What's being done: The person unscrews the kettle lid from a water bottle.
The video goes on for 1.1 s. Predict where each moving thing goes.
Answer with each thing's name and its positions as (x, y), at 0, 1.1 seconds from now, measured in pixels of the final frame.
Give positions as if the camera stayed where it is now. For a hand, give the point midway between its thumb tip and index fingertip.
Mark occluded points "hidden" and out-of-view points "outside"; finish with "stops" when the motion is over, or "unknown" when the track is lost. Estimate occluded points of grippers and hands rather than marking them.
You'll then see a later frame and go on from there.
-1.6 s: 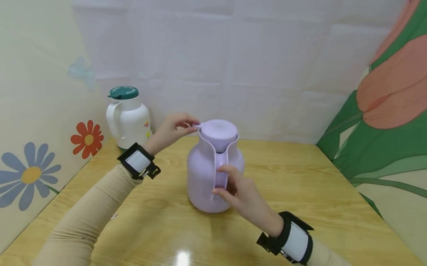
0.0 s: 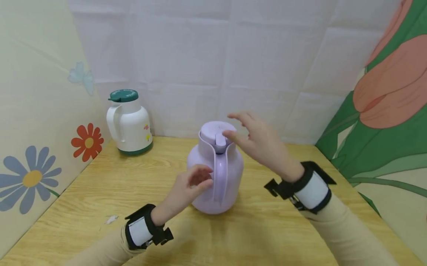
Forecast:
left hand: (223, 176) (235, 188)
right hand: (233, 124) (217, 129)

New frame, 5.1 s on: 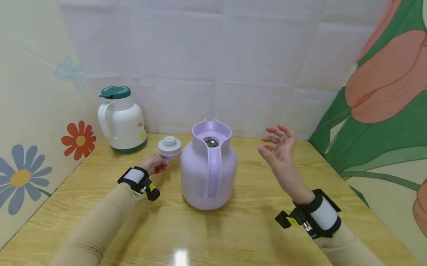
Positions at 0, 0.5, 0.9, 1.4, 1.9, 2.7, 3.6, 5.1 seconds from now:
purple kettle: (209, 171) (209, 171) (209, 171) (209, 171) (209, 171) (210, 171) (209, 171) (199, 124)
purple kettle lid: (169, 147) (170, 152) stops
left hand: (176, 163) (175, 166) (176, 170) (175, 171) (174, 160) (228, 170) (232, 170) (214, 110)
right hand: (277, 133) (281, 138) (276, 145) (256, 166) (260, 164) (229, 191) (218, 195) (273, 191)

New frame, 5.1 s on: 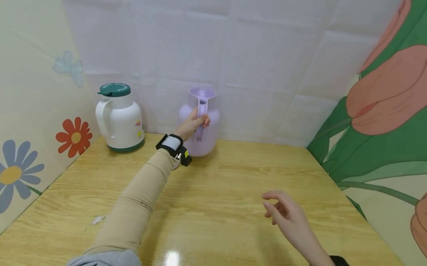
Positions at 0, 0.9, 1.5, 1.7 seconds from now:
left hand: (216, 113) (210, 117) (205, 120) (195, 124)
right hand: (272, 199) (275, 204) (271, 191) (270, 185)

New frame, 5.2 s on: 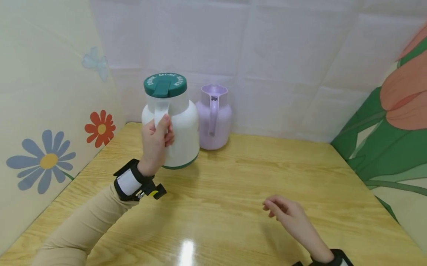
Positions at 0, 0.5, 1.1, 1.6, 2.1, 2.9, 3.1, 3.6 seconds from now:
white kettle with green base: (171, 132) (204, 151) (223, 172) stops
green kettle lid: (165, 84) (203, 105) (227, 130) stops
left hand: (177, 122) (213, 149) (238, 172) (244, 175) stops
right hand: (274, 204) (280, 205) (282, 205) (279, 192) (249, 144) (236, 142) (238, 141) (245, 139)

